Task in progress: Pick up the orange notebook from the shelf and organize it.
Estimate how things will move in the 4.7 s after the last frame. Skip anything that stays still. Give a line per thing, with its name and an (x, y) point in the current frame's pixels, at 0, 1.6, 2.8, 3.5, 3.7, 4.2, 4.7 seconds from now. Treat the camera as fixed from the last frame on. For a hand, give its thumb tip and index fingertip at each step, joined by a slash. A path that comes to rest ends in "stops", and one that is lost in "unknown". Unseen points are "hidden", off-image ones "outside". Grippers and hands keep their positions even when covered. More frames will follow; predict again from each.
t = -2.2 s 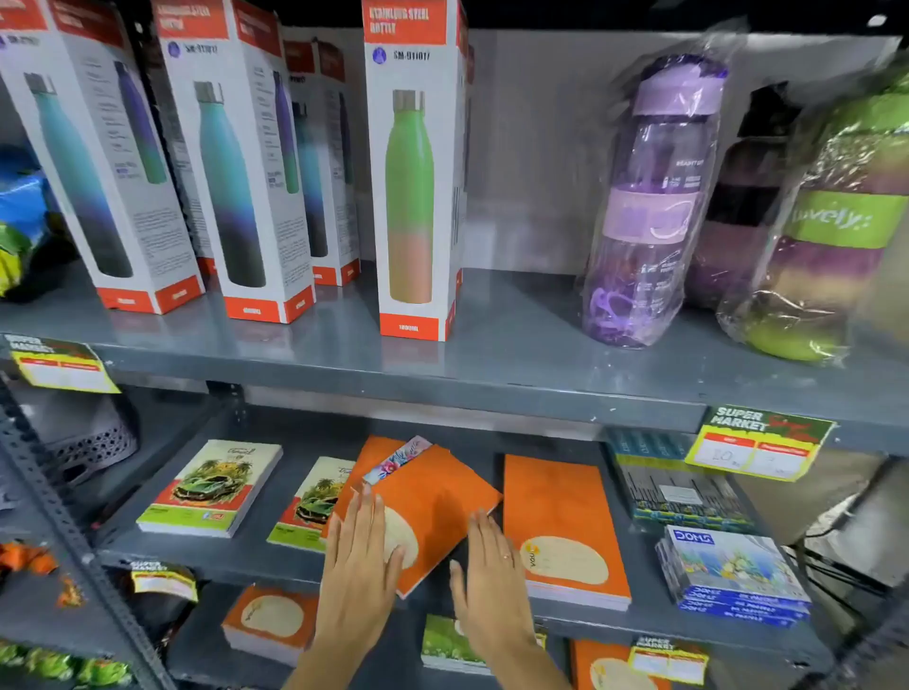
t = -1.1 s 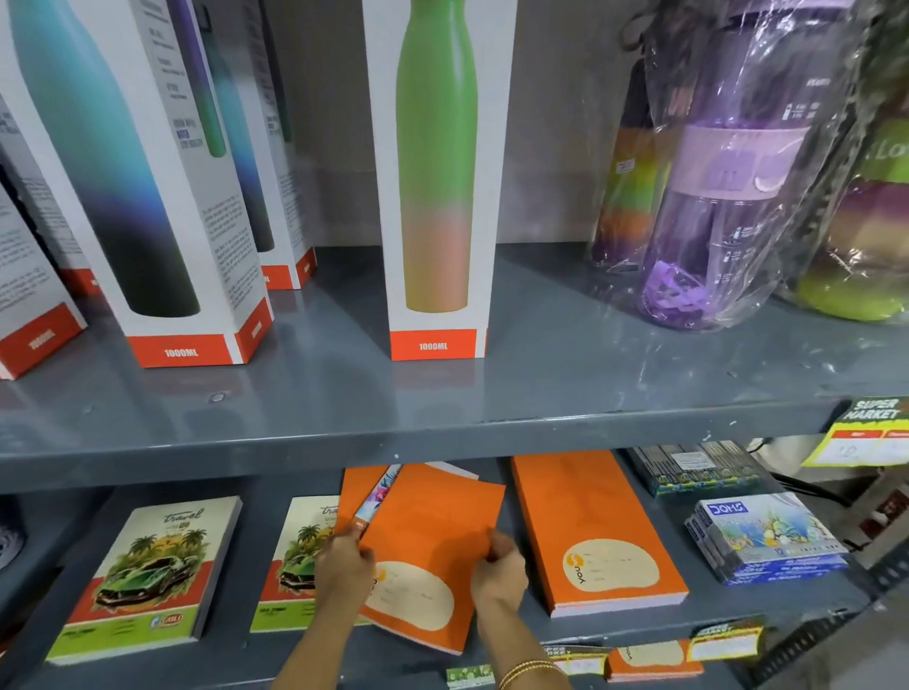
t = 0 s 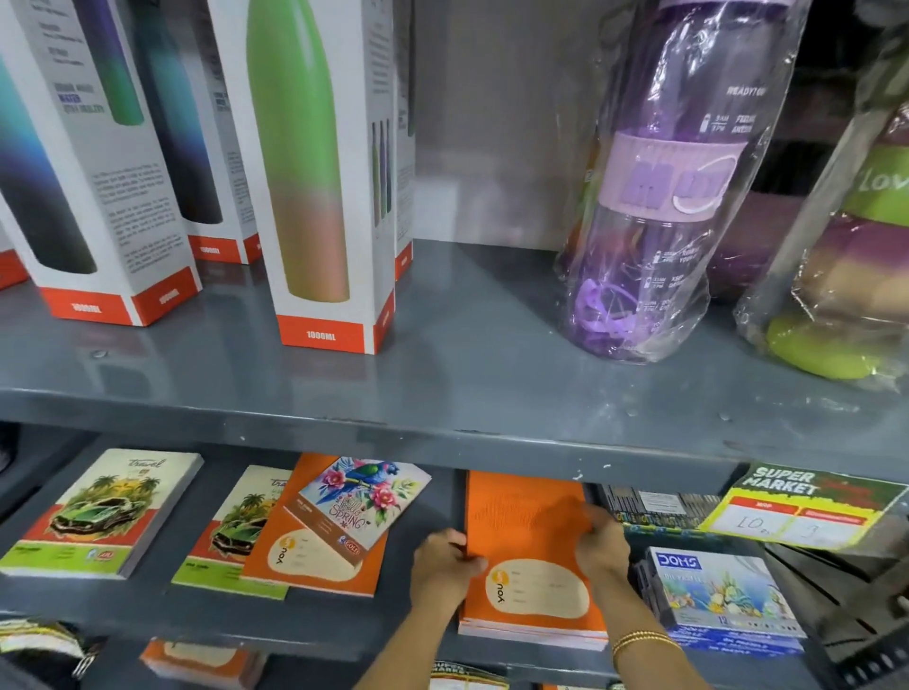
orange notebook: (310, 548) (310, 548) (336, 524) (335, 523) (335, 526) (327, 526) (335, 523)
parrot and flower notebook: (357, 502) (314, 491) (83, 512) stops
left hand: (487, 555)/(480, 550) (244, 509)/(264, 500) (193, 512)/(212, 479) (265, 518)/(279, 499) (260, 541)/(266, 505) (276, 529)/(272, 526) (277, 512)/(282, 494)
right hand: (588, 524)/(581, 508) (331, 531)/(339, 498) (258, 529)/(281, 490) (366, 526)/(369, 513) (382, 527)/(385, 509) (379, 531)/(384, 508) (385, 524)/(392, 505)

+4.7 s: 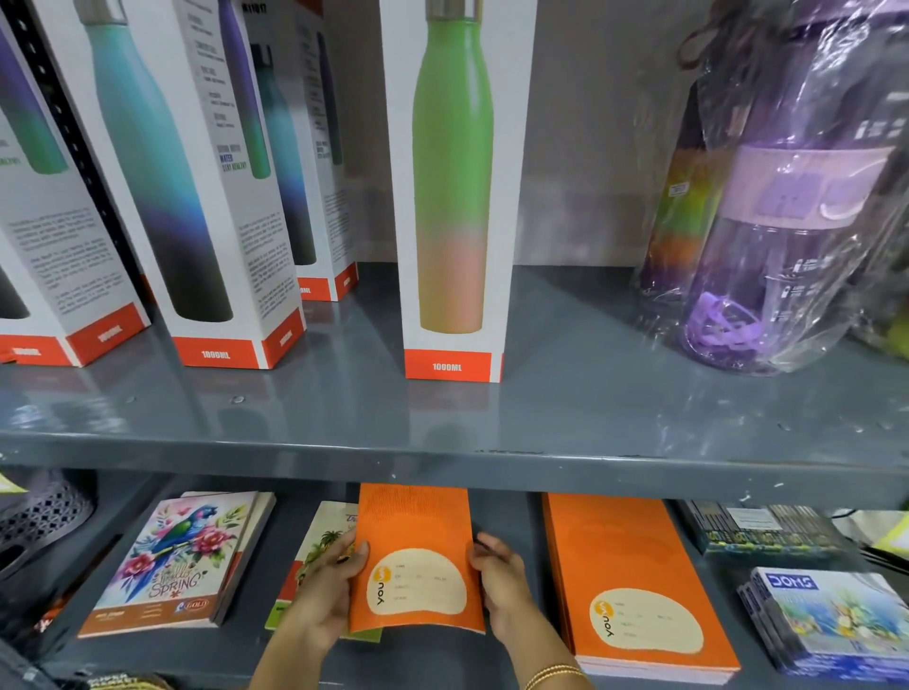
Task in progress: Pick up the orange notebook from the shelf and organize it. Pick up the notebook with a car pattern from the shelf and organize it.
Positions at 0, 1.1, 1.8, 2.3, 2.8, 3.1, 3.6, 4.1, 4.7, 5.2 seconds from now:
orange notebook: (415, 558) (615, 567) (624, 521) stops
green car notebook: (318, 562) (318, 562) (338, 566) (341, 550) (198, 544) (173, 557) (178, 558) stops
stack of green car notebooks: (244, 555) (244, 555) (244, 555) (244, 555) (244, 555) (244, 555) (184, 566) stops
left hand: (369, 549)/(369, 530) (550, 571)/(531, 546) (300, 614)/(290, 571) (266, 595)/(293, 587) (124, 583)/(135, 566) (95, 598)/(115, 576) (118, 570)/(129, 568) (127, 574)/(128, 560) (126, 635)/(126, 572) (116, 638)/(126, 576)
right hand: (476, 557)/(478, 536) (678, 579)/(664, 537) (337, 612)/(351, 570) (368, 578)/(384, 548) (230, 580)/(240, 536) (199, 596)/(200, 551) (163, 656)/(207, 567) (187, 627)/(211, 563) (184, 622)/(214, 559) (184, 629)/(209, 574)

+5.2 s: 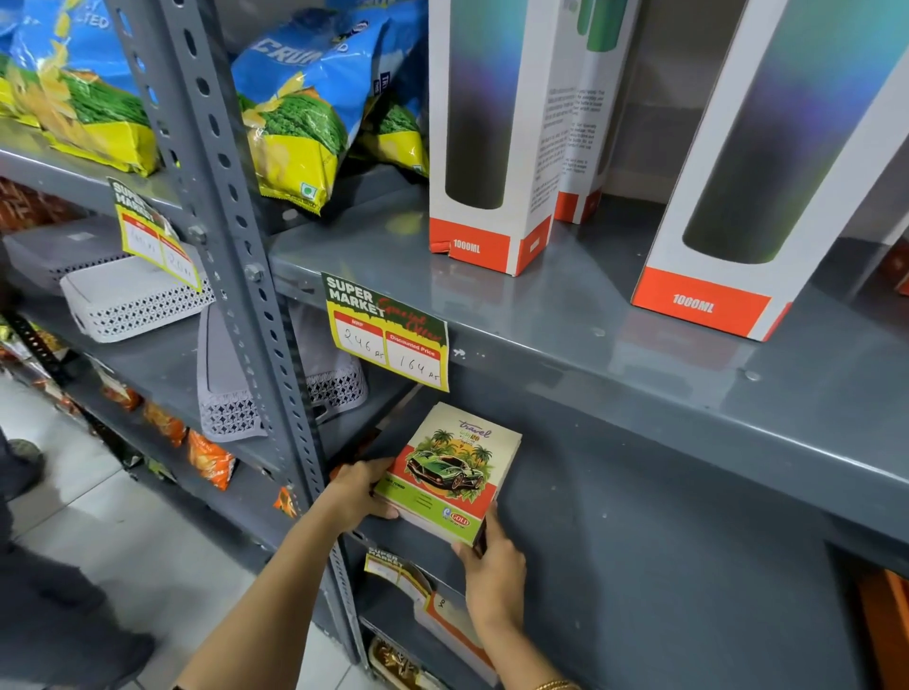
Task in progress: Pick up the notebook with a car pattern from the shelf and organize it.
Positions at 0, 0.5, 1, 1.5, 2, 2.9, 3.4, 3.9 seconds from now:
left hand: (391, 521)/(397, 467) (393, 518)/(398, 469) (391, 518)/(394, 471) (393, 516)/(394, 475) (399, 514)/(397, 486) (390, 512)/(393, 483) stops

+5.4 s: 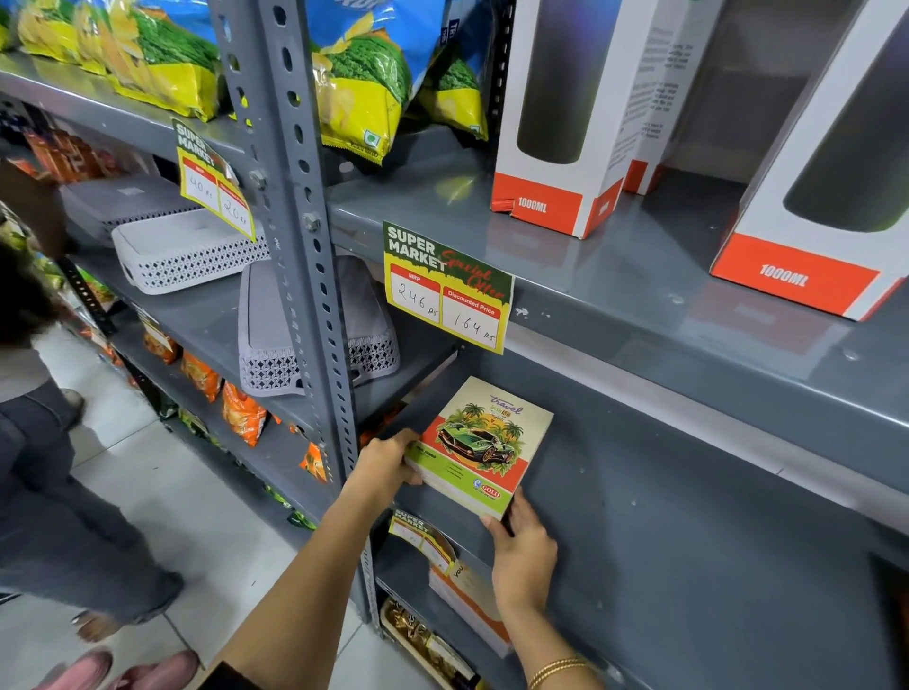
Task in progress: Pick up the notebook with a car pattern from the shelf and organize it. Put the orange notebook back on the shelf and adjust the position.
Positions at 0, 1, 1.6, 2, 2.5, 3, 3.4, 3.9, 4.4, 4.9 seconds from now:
left hand: (417, 476)/(420, 444) (436, 485)/(429, 429) outside outside outside outside outside outside outside outside
right hand: (486, 521)/(506, 490) (497, 519)/(526, 486) outside outside outside outside outside outside outside outside

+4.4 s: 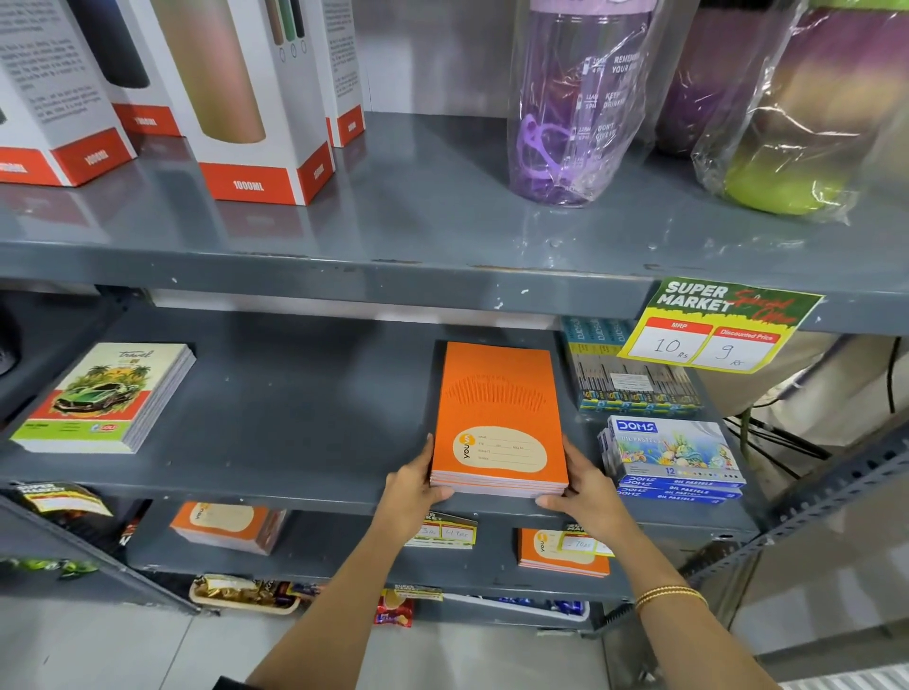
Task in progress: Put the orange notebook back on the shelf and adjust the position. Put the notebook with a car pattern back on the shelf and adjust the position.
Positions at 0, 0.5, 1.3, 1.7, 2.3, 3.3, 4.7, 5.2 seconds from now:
green car notebook: (101, 394) (101, 394) (101, 394) (101, 394) (101, 394) (97, 394) (280, 402) (277, 401)
stack of green car notebooks: (109, 405) (109, 405) (109, 405) (109, 405) (109, 405) (102, 404) (280, 413) (281, 413)
left hand: (452, 489)/(437, 434) (450, 483)/(446, 457) (448, 494)/(448, 462) (422, 466)/(445, 431) (232, 429)/(254, 397) (46, 411)/(51, 413) (223, 423)/(236, 411) (380, 403)/(379, 386)
right hand: (537, 505)/(551, 435) (538, 498)/(546, 455) (535, 502)/(543, 460) (515, 444)/(558, 411) (304, 432)/(321, 394) (101, 424)/(122, 400) (295, 442)/(300, 413) (448, 393)/(457, 368)

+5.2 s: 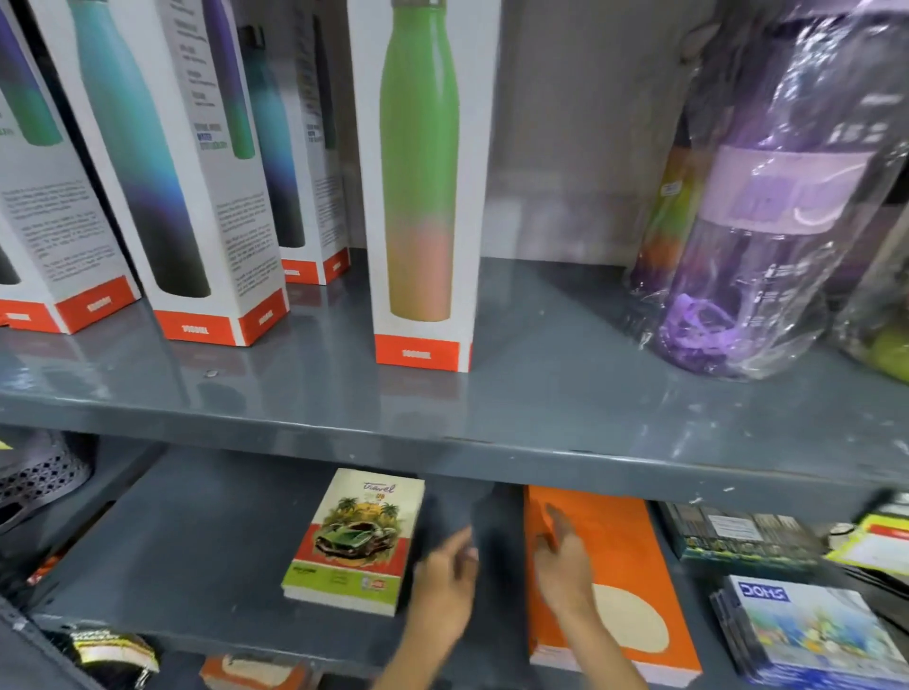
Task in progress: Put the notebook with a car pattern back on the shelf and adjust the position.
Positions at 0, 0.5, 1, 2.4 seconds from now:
orange notebook: (604, 576) (593, 566) (592, 563) (503, 549)
stack of orange notebooks: (602, 588) (592, 577) (591, 575) (502, 561)
left hand: (481, 553)/(475, 528) (559, 569)/(557, 566) (539, 572)/(558, 564) (442, 550)/(455, 530)
right hand: (553, 542)/(557, 510) (668, 590)/(657, 592) (659, 592)/(649, 597) (561, 566)/(551, 557)

